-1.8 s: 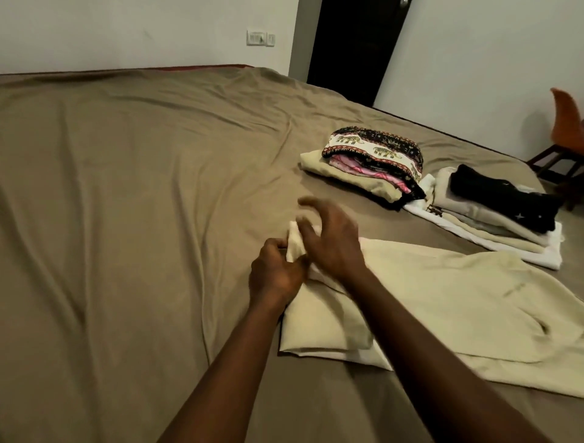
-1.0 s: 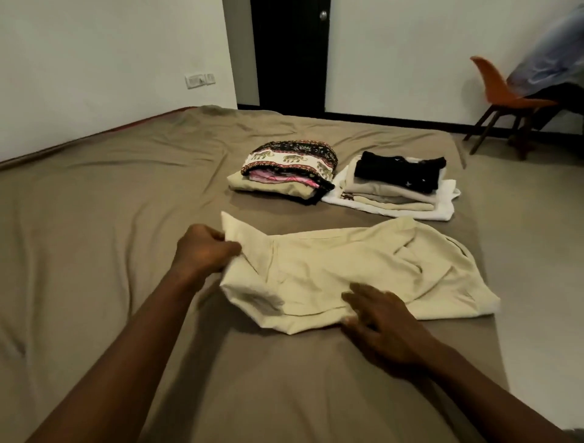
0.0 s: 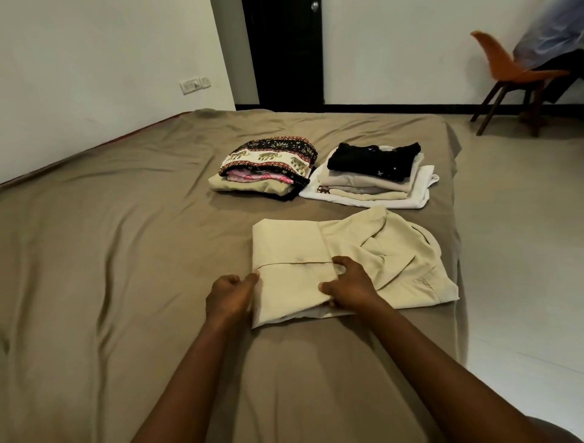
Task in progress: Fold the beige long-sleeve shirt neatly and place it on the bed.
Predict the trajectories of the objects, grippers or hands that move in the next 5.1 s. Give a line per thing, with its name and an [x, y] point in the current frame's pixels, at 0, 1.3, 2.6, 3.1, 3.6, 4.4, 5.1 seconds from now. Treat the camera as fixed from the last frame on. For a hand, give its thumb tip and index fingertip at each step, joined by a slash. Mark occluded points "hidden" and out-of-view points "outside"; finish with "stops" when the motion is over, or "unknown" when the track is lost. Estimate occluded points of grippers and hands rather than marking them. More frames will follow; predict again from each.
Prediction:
beige long-sleeve collared shirt: [347, 265] [354, 269] [262, 305] [258, 308] [259, 312] [345, 233] [330, 243]
left hand: [258, 270]/[248, 288] [392, 295]/[367, 252] [211, 272]/[198, 281] [191, 271]/[180, 278] [226, 331]/[186, 326] [302, 222]/[298, 218] [336, 260]/[329, 272]
right hand: [320, 285]/[330, 261] [416, 246]/[400, 260] [328, 261]/[319, 240] [344, 245]/[349, 254] [318, 269]/[336, 273] [375, 240]/[382, 239] [341, 231]/[352, 237]

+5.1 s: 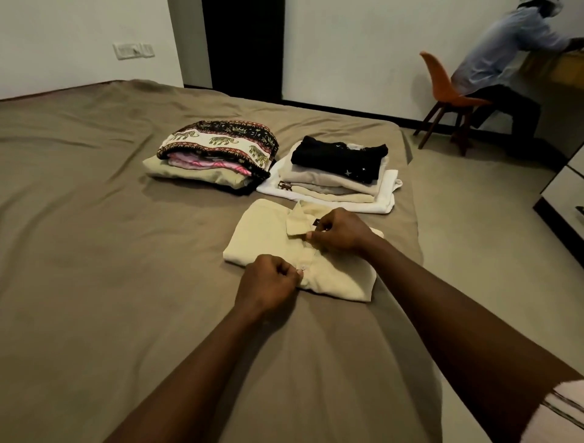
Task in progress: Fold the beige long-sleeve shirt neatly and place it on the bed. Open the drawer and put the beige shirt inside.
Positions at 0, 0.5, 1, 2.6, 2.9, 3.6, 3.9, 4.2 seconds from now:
beige long-sleeve collared shirt: [301, 251] [306, 245] [324, 228] stops
left hand: [302, 269]/[293, 283] [300, 232]/[288, 238] outside outside outside outside outside outside
right hand: [307, 235]/[319, 242] [334, 203]/[341, 197] outside outside unknown

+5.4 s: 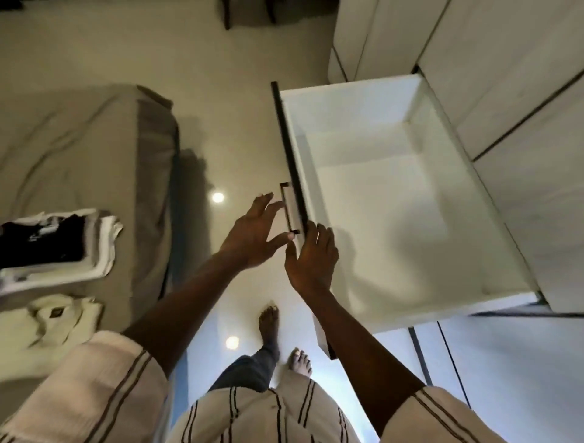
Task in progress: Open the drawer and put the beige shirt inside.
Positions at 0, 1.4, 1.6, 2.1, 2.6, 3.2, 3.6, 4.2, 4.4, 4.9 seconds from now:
beige long-sleeve collared shirt: [41, 340] [22, 339] [18, 341] [10, 292] [227, 218] [374, 207] [387, 201] stops
wooden drawer with black handle: [392, 210] hidden hidden [374, 204] [374, 204] [374, 204] [374, 204] [374, 204] [374, 204] [357, 202]
left hand: [291, 233]/[281, 202] [12, 347]/outside [2, 351]/[5, 355] outside [187, 201]/[189, 193] [352, 174]/[352, 169] [375, 165]/[376, 165] [372, 175]/[372, 159] [362, 165]/[370, 157] [303, 217]/[288, 179]
right hand: [290, 245]/[309, 226] [59, 332]/[82, 313] [61, 328]/[79, 315] [50, 271]/[75, 268] [274, 215]/[284, 222] [396, 244]/[401, 237] [398, 228]/[401, 226] [398, 217]/[407, 232] [374, 199]/[380, 203] [303, 235]/[320, 222]

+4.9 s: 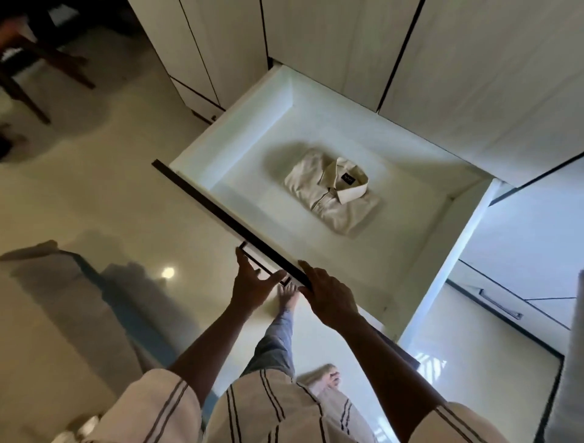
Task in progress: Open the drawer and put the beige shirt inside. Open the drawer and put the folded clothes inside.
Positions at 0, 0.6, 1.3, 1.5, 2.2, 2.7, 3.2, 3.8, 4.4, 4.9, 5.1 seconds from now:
wooden drawer with black handle: [315, 215] [337, 179] [369, 147] [365, 143] stops
deep wooden drawer with black handle: hidden hidden [376, 131] [376, 131] [352, 171] [350, 176] [350, 183] [358, 212] [340, 232] [285, 191] [285, 191]
left hand: [287, 271]/[241, 245] [316, 213]/[288, 199] [376, 127]/[359, 120] [367, 124]/[363, 121] [344, 166]/[352, 176] [328, 179]/[337, 190] [355, 194]/[341, 191] [318, 242]/[306, 233] [292, 273]/[280, 261] [258, 391]/[234, 393] outside
right hand: [300, 286]/[303, 260] [343, 240]/[348, 222] [406, 155]/[407, 156] [393, 169]/[393, 161] [364, 194]/[363, 186] [362, 204]/[356, 202] [367, 200]/[365, 208] [337, 254]/[332, 255] [308, 293]/[310, 288] [293, 321]/[282, 316] [248, 389]/[244, 389]

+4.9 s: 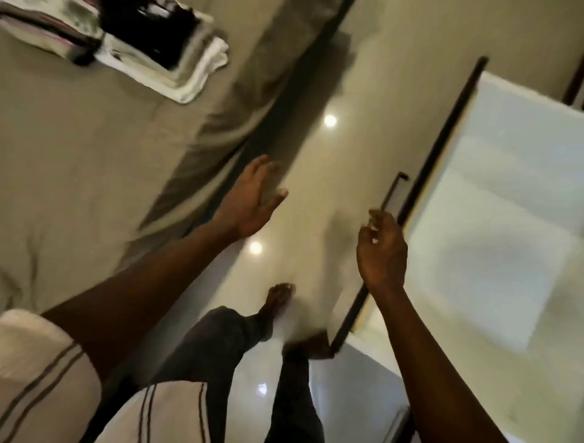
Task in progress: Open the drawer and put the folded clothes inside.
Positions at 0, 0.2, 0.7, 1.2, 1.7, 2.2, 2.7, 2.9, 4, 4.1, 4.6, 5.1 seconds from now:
stack of folded light clothes: [160, 50] [160, 50] [157, 41] [161, 45] [165, 40] [172, 14] outside [495, 31] [524, 267] [512, 267] [517, 266] [532, 266]
folded black printed T-shirt: [151, 26] [151, 26] [143, 14] [153, 20] [160, 14] outside outside [516, 22] [507, 266] [495, 267] [494, 268] [500, 270]
folded pale beige T-shirt: [178, 66] [178, 66] [148, 55] [151, 56] [153, 45] [163, 22] [302, 29] [416, 81] [546, 284] [528, 283] [526, 282] [532, 283]
left hand: [286, 191]/[277, 166] [170, 134]/[167, 123] [130, 89]/[118, 82] [145, 106]/[123, 86] [112, 60]/[129, 80] outside outside outside [523, 233]/[526, 233] [506, 238]/[501, 229] [500, 251]/[512, 238] [506, 250]/[532, 241]
right hand: [367, 225]/[370, 210] [286, 178]/[285, 175] [169, 52]/[186, 66] [154, 14]/[189, 42] [161, 9]/[199, 43] outside [378, 14]/outside [516, 96]/[561, 99] [492, 301]/[489, 306] [480, 302]/[483, 309] [486, 282]/[477, 319] [479, 291]/[477, 319]

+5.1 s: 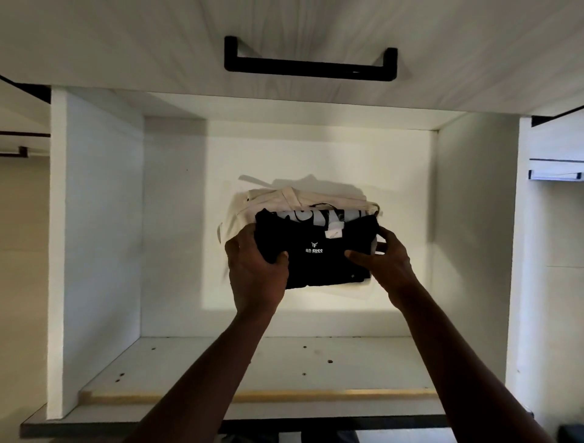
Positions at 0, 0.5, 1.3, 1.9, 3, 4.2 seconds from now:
stack of folded light clothes: [306, 242] [302, 235] [284, 217] stops
folded black printed T-shirt: [315, 248] [312, 250] [319, 260] [278, 260] [174, 304] [174, 304]
folded pale beige T-shirt: [306, 199] [305, 200] [313, 212] [279, 201] [308, 238] [270, 193]
left hand: [286, 252]/[256, 225] [283, 258]/[286, 206] [280, 237]/[303, 228] [236, 237]/[229, 223] [278, 246]/[247, 227] [207, 213]/[203, 206]
right hand: [348, 253]/[370, 227] [348, 254]/[379, 218] [356, 258]/[364, 220] [332, 240]/[325, 234] [334, 259]/[377, 237] [324, 215]/[335, 206]

